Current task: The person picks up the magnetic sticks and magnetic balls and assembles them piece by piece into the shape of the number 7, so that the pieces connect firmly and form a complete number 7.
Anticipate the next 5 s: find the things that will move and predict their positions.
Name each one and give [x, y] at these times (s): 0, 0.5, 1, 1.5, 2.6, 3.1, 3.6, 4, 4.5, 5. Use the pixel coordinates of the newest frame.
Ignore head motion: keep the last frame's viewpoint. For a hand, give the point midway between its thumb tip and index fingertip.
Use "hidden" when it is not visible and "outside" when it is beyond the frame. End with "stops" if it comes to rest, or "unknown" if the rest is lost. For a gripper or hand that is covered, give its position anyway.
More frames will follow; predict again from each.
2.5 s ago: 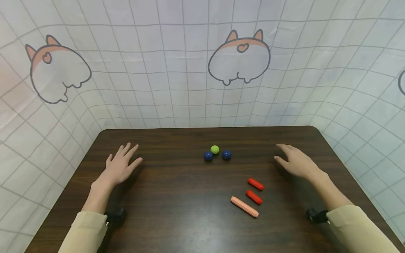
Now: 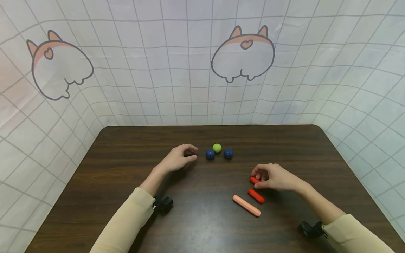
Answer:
blue magnetic ball: [210, 155] [210, 155] [210, 154] [210, 154] [209, 157] [209, 159] [207, 163] stops
short red magnetic stick: [256, 181] [257, 182] [257, 181] [258, 181] [243, 170] [233, 165] [227, 164] [224, 165] [221, 166] [218, 166]
left hand: [197, 152] [205, 151] [209, 151] [212, 152] [210, 155] [211, 158] [209, 161] [209, 163] stops
right hand: [251, 179] [252, 180] [253, 179] [255, 180] [239, 170] [230, 165] [226, 164] [222, 165] [219, 165] [217, 165]

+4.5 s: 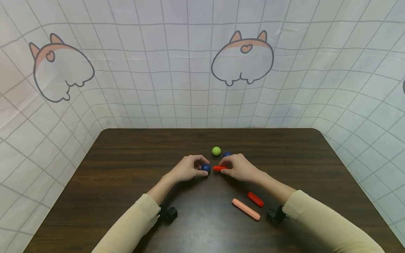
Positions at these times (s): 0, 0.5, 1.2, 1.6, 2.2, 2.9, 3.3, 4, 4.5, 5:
blue magnetic ball: [206, 169] [206, 168] [206, 168] [205, 167] [204, 166] [203, 164] [203, 162] stops
short red magnetic stick: [220, 169] [218, 169] [217, 168] [217, 167] [216, 166] [215, 164] [215, 162] stops
right hand: [218, 168] [217, 168] [219, 167] [223, 164] [231, 152] [226, 153] [224, 154] [226, 155] stops

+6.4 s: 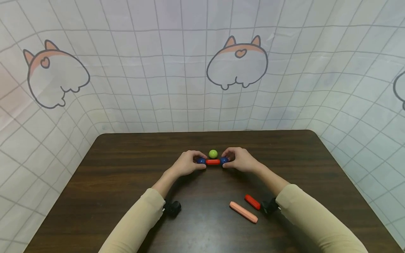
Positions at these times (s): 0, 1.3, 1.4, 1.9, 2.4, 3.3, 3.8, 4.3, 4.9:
short red magnetic stick: [252, 202] [252, 202] [252, 202] [252, 202] [252, 202] [252, 202] [252, 202] [254, 202] [249, 192]
right hand: [221, 160] [226, 162] [227, 162] [232, 165] [240, 176] [245, 188] [248, 193] [249, 196] [244, 188]

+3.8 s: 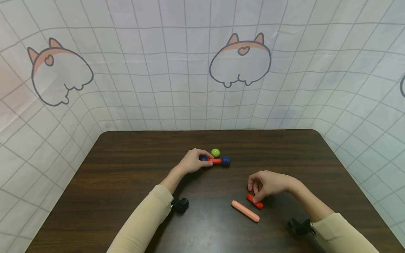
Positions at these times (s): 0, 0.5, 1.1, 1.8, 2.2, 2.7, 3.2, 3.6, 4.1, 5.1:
short red magnetic stick: [255, 201] [255, 200] [250, 191] [250, 190] [248, 187] [241, 182] [233, 181] [226, 182] [217, 184] [211, 190]
right hand: [249, 192] [250, 195] [246, 187] [246, 188] [246, 185] [238, 181] [229, 179] [223, 180] [215, 182] [210, 187]

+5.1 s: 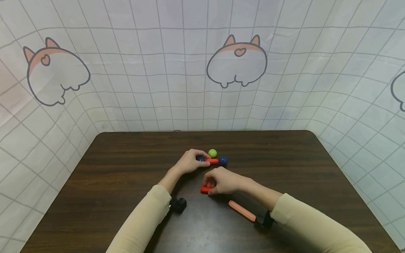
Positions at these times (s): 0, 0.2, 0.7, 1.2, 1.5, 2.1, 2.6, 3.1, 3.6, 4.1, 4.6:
long peach magnetic stick: [242, 212] [242, 212] [242, 212] [242, 212] [242, 212] [242, 212] [243, 211] [242, 209] [242, 206] [241, 199] [239, 194]
right hand: [206, 188] [206, 188] [212, 188] [220, 189] [227, 192] [232, 200] [236, 206] [236, 206] [237, 203] [235, 196] [233, 190]

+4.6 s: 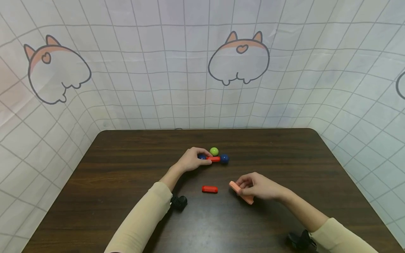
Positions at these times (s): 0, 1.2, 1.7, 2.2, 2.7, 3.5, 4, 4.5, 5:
long peach magnetic stick: [241, 193] [236, 180] [231, 176] [228, 174] [225, 172] [220, 172] stops
right hand: [235, 188] [232, 175] [228, 171] [224, 169] [222, 168] [218, 169] stops

